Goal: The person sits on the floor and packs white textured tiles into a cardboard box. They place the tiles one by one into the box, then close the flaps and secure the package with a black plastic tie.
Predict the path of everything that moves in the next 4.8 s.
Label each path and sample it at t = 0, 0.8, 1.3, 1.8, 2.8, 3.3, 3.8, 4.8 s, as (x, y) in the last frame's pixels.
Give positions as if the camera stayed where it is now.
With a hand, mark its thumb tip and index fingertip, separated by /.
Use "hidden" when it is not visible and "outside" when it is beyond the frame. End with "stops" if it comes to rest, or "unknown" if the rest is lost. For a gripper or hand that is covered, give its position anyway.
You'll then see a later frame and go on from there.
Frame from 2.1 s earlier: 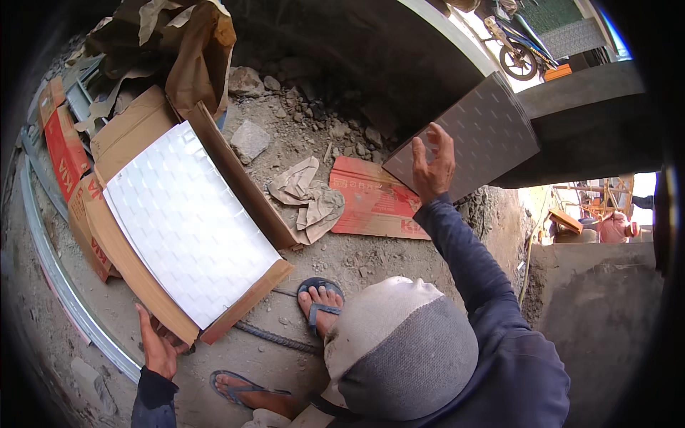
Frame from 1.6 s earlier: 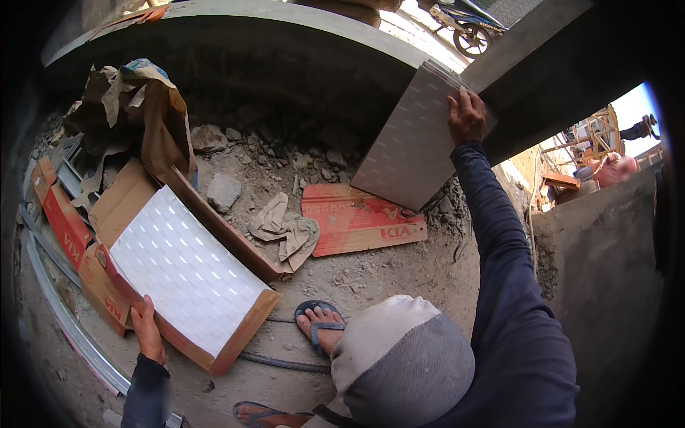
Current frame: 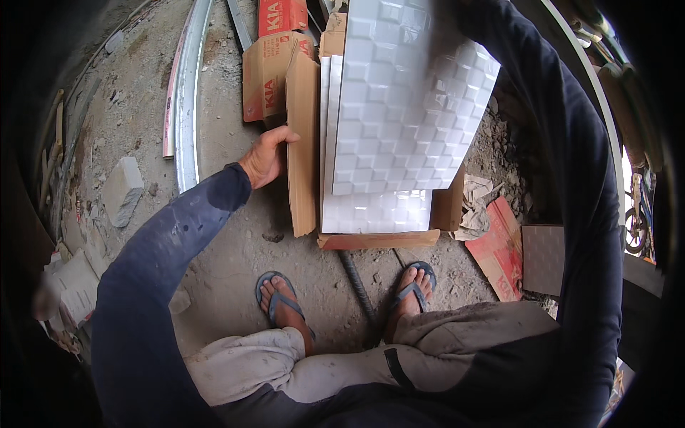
KIA cardboard tile box: (369, 144) (377, 135) (375, 134) (375, 133) (375, 144) (378, 130) stops
white textured tile: (407, 91) (373, 149) (379, 143) (379, 143) (379, 143) hidden hidden hidden
white textured tile: (544, 260) (544, 260) (544, 260) (579, 262) (404, 84) (379, 136) (403, 145) (403, 145)
white textured tile: hidden hidden hidden hidden (595, 255) (595, 255) (595, 255) (586, 276)
left hand: (296, 133)/(311, 130) (317, 134)/(311, 119) (316, 133)/(313, 119) (320, 131)/(320, 118) (291, 126)/(308, 126) (309, 125)/(309, 118) (329, 133)/(310, 120) (331, 151)/(317, 117)
right hand: outside (372, 65)/(382, 63) (510, 120)/(524, 105) (612, 255)/(612, 268) outside (352, 50)/(371, 50) (384, 78)/(398, 59) (616, 249)/(613, 282)

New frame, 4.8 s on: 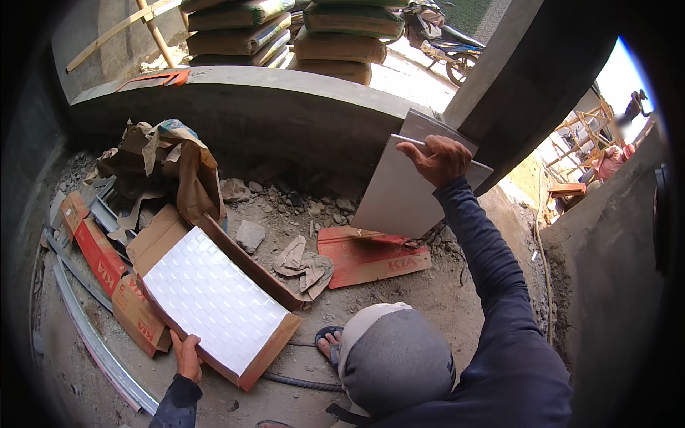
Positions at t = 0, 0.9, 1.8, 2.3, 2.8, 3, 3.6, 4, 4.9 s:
KIA cardboard tile box: (211, 296) (199, 309) (213, 294) (214, 297) (213, 300) (211, 289) stops
white textured tile: (412, 190) (198, 293) (216, 292) stops
white textured tile: hidden (367, 190) (402, 177) (411, 177) (416, 206) (434, 208) (429, 193) (399, 213) (411, 195)
white textured tile: hidden hidden hidden hidden (398, 160) (398, 160) (398, 160) (398, 160) (542, 168)
left hand: (195, 337)/(176, 323) (181, 353)/(181, 334) (192, 343)/(178, 330) (192, 340)/(177, 327) (193, 333)/(169, 324) (194, 317)/(171, 297) (328, 233)/(318, 206) (366, 189)/(361, 187) (385, 150)/(379, 159)
right hand: (399, 145)/(435, 156) (128, 261)/(141, 238) (397, 117)/(409, 104) (423, 125)/(438, 118) (430, 167)/(458, 170) (475, 152)/(494, 165) (448, 144)/(469, 145) (411, 143)/(415, 149) (585, 160)/(590, 159)

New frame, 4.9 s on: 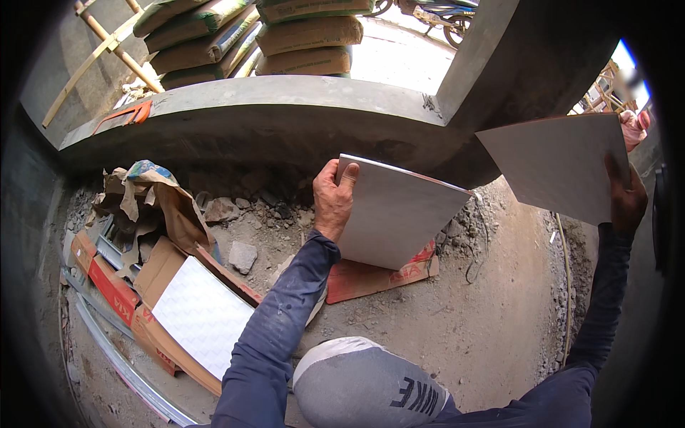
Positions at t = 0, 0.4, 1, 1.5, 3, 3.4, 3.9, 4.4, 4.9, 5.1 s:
KIA cardboard tile box: (198, 316) (198, 316) (198, 316) (198, 316) (214, 319) (217, 321) (217, 323) (216, 322) (225, 329) (220, 325)
white textured tile: (396, 212) (385, 193) (357, 255) (357, 255) (365, 237) (376, 232) (400, 158) (386, 145) (372, 167) (372, 167)
white textured tile: (559, 166) (529, 206) (356, 153) (189, 314) (220, 321) stops
left hand: (357, 164)/(355, 172) (365, 140)/(352, 139) (215, 253)/(220, 254) (171, 339)/(184, 359) (196, 353)/(192, 350) (195, 353)/(192, 352) (194, 353)/(190, 354) (197, 355)/(195, 351) (194, 351)/(203, 345) (194, 352)/(203, 345)
right hand: (612, 159)/(617, 155) (596, 193)/(594, 181) (315, 354)/(318, 341) (136, 266)/(115, 256) (390, 187)/(407, 192) (418, 167)/(423, 177) (470, 108)/(471, 117) (432, 122)/(447, 125) (298, 396)/(299, 385) (289, 391)/(293, 382)

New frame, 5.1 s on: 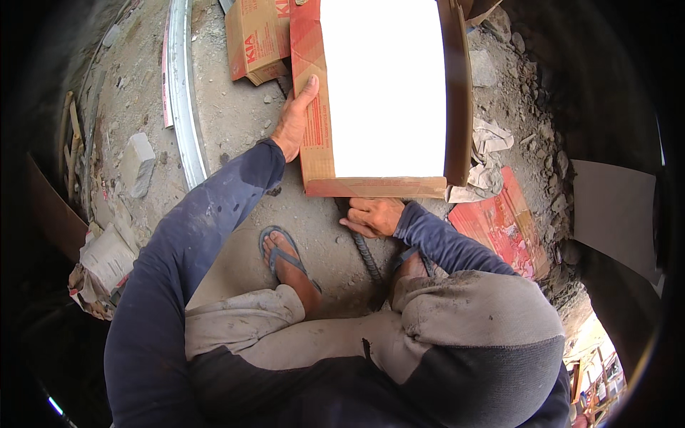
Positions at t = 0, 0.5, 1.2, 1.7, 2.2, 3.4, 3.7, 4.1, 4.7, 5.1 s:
KIA cardboard tile box: (380, 86) (378, 73) (376, 79) (373, 72) (373, 86) (363, 80) (360, 76) (363, 77) (369, 77) (361, 81)
white textured tile: (385, 83) (385, 83) (377, 89) (365, 87) (375, 90) (373, 84) (369, 83) (379, 85) (393, 85) (388, 84)
left hand: (313, 77)/(320, 79) (301, 84)/(316, 82) (303, 83)/(319, 88) (291, 66)/(316, 72) (308, 66)/(319, 69) (315, 199)/(327, 184) (316, 196)/(330, 171) (308, 203)/(321, 185) (295, 37)/(298, 32) (271, 35)/(292, 22)
right hand: (349, 221)/(366, 219) (342, 40)/(350, 33) outside (451, 58)/(448, 44) (437, 87)/(451, 64) outside outside/(373, 2) outside (462, 16)/(457, 14) (469, 12)/(451, 15)

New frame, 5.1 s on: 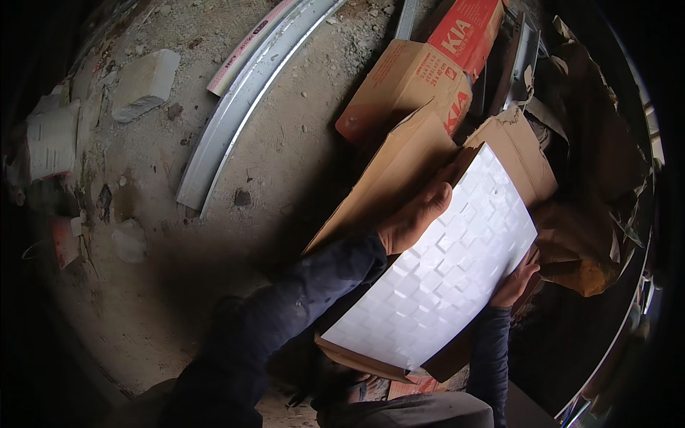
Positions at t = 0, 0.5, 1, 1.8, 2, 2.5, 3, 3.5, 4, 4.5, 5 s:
KIA cardboard tile box: (428, 246) (439, 255) (462, 277) (446, 319) (452, 316) (471, 306) (458, 271) (463, 291) (461, 289) (439, 258) (476, 358)
white textured tile: (441, 262) (445, 270) (443, 268) (437, 290) (457, 277) stops
black plastic tie strap: hidden hidden hidden hidden hidden outside outside outside outside outside (420, 421)
left hand: (449, 192)/(453, 163) (461, 202)/(455, 168) (394, 219)/(390, 209) (422, 246)/(410, 214) (421, 251)/(421, 205) (373, 313)/(412, 255) (377, 326)/(401, 272) (378, 332)/(407, 281) (386, 308)/(403, 265) (379, 271)/(395, 227) (448, 401)/(442, 384)
right hand: (540, 267)/(524, 241) (545, 218)/(547, 202) (506, 328)/(500, 301) (376, 383)/(424, 346) (394, 358)/(409, 351) (408, 344)/(453, 335) (536, 164)/(548, 152) (520, 220)/(525, 213) (488, 245)/(515, 225) (430, 427)/outside (427, 426)/(436, 426)

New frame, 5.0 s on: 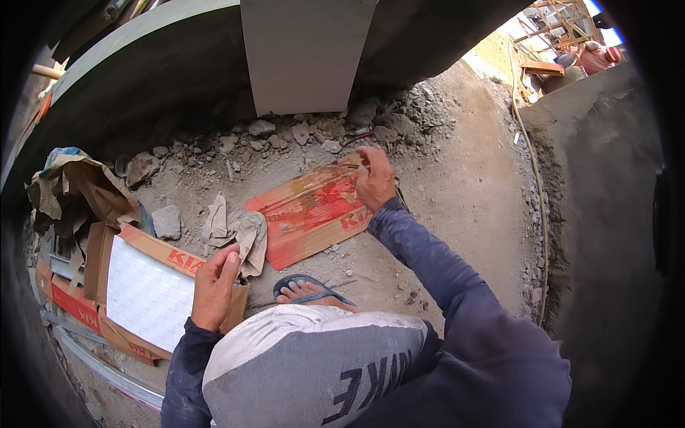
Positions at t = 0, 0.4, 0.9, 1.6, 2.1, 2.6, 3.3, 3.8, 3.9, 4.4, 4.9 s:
KIA cardboard tile box: (161, 294) (161, 294) (161, 294) (161, 294) (161, 294) (163, 326) (164, 326) (161, 322) (161, 323) (153, 320) (129, 327)
white textured tile: (152, 294) (152, 294) (152, 294) (152, 294) (152, 294) (168, 300) (170, 303) (167, 299) (167, 299) (157, 297) (133, 301)
black plastic tie strap: (369, 171) (375, 190) (110, 338) outside (252, 351) (244, 353) stops
left hand: (231, 258)/(236, 252) (197, 266)/(197, 254) (49, 342)/(61, 294) outside (241, 409)/(235, 409) (199, 359)/(202, 341) (221, 349)/(203, 340) (209, 348)/(207, 335) (207, 349)/(205, 335) (198, 352)/(198, 334) (158, 358)/(174, 343)
right hand: (361, 170)/(359, 155) (364, 156)/(369, 155) unknown

